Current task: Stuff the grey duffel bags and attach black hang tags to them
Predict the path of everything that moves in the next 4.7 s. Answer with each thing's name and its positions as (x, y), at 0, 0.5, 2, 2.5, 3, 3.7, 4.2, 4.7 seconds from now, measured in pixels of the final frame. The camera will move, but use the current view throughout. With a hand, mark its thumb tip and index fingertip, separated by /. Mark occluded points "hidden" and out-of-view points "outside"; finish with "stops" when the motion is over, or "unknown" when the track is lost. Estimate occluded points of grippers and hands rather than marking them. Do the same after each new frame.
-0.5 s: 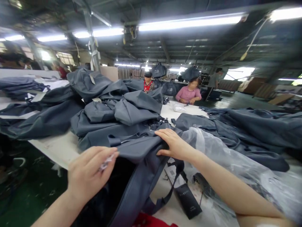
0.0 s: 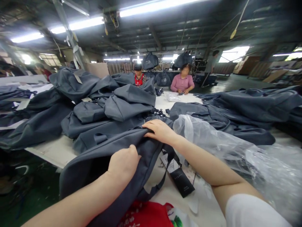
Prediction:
grey duffel bag: (113, 169) (118, 165) hidden hidden (109, 139) (109, 139) (111, 139) (121, 137)
small crumpled white cloth: hidden hidden hidden hidden hidden (123, 164) (142, 147) (138, 102)
left hand: (137, 155)/(132, 154) (131, 147)/(128, 152) unknown
right hand: (143, 136)/(142, 127) (142, 146)/(138, 130) (131, 199)/(132, 195) (162, 192)/(160, 193) (173, 166)/(176, 166) (168, 154)/(167, 154) (165, 139)/(162, 138) (168, 128)/(163, 124)

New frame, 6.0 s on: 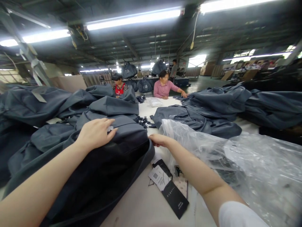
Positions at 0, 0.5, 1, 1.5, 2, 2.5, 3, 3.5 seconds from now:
grey duffel bag: (94, 170) (96, 173) (97, 173) (104, 173) stops
small crumpled white cloth: (110, 129) (114, 131) (114, 129) (118, 126) (121, 124) (144, 129) hidden hidden
left hand: (115, 128)/(113, 120) (123, 134)/(115, 131) (123, 131)/(119, 130) (127, 127)/(124, 129) (126, 124)/(122, 120) (148, 132)/(145, 120) (148, 127)/(147, 127) (150, 129)/(148, 134)
right hand: (145, 138)/(149, 142) (149, 131)/(149, 131) unknown

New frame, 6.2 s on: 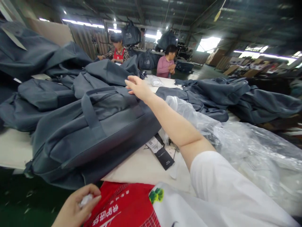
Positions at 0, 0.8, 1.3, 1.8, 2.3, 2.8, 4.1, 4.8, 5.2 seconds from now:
grey duffel bag: (92, 134) (100, 131) stops
black and white hang tag set: (161, 154) (161, 154) (162, 144) (155, 164) (145, 161) (141, 151) (137, 152) (136, 162) (128, 166)
small crumpled white cloth: (85, 201) (113, 180) (125, 167) (130, 160) (134, 155) (135, 154) hidden (128, 157) (122, 156)
left hand: (100, 194)/(97, 199) (123, 176)/(124, 175) (134, 165)/(136, 164) (158, 162)/(157, 147) (144, 158)/(139, 156) (141, 160)/(137, 142) (136, 159)/(137, 147) (134, 153)/(134, 151) (128, 155)/(130, 151)
right hand: (125, 76)/(127, 75) (159, 141)/(158, 143) (168, 129)/(167, 132) (159, 137)/(158, 140) (154, 149)/(150, 140) (146, 157)/(142, 155) (142, 151)/(143, 158) (140, 153)/(143, 160) (135, 160)/(135, 161)

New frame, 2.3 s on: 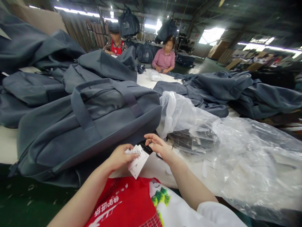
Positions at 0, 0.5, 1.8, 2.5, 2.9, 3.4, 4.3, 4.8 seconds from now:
grey duffel bag: (90, 129) (90, 129) (90, 129) (90, 129) (90, 129) (90, 129) (100, 135) (102, 138)
black and white hang tag set: (140, 158) (137, 148) (132, 149) (130, 159) (121, 164) (99, 202) (15, 171) (55, 153)
small crumpled white cloth: (129, 152) (131, 151) hidden (123, 154) (116, 153) (101, 175) (80, 143) (68, 125)
left hand: (139, 155)/(135, 153) (137, 156)/(132, 138) (131, 156)/(132, 143) (129, 150)/(129, 148) (123, 153)/(124, 148) (108, 178)/(114, 172) (35, 132)/(39, 141) (75, 127)/(78, 127)
right hand: (149, 145)/(145, 137) (142, 154)/(138, 152) (138, 147)/(139, 155) (135, 150)/(139, 156) (130, 157)/(130, 158) (123, 155)/(119, 155) (83, 109)/(78, 109) (81, 112)/(79, 115)

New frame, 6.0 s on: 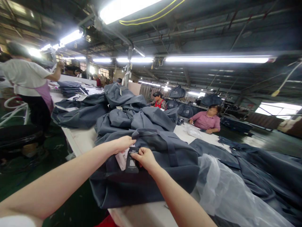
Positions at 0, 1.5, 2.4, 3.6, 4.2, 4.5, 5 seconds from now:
black and white hang tag set: (129, 160) (140, 152) (146, 153) (140, 147) (142, 146) (143, 149) (149, 154)
small crumpled white cloth: hidden hidden hidden (137, 159) (135, 166) (126, 149) (131, 144)
left hand: (138, 140)/(135, 146) (141, 145)/(140, 146) (141, 145)/(140, 149) (143, 162)/(142, 163) (143, 167)/(142, 169) (134, 148)/(131, 153) (135, 140)/(134, 143)
right hand: (132, 155)/(143, 155) (150, 142)/(148, 145) (134, 173)/(140, 152) (153, 148)/(139, 144) (155, 146)/(141, 143) (149, 152)/(142, 147) (157, 155)/(151, 151)

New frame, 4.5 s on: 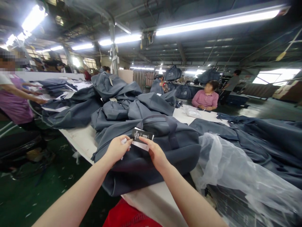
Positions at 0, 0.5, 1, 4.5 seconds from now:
grey duffel bag: (149, 153) (148, 155) (149, 156) (112, 86)
black and white hang tag set: (142, 139) (149, 142) (150, 141) hidden
small crumpled white cloth: (124, 141) (129, 136) (133, 130) (97, 199)
left hand: (132, 140)/(130, 144) (133, 131)/(132, 134) (138, 133)/(139, 133) (102, 188)/(105, 179)
right hand: (148, 141)/(140, 138) (158, 143)/(150, 139) (159, 141)/(152, 137) (116, 149)/(116, 145)

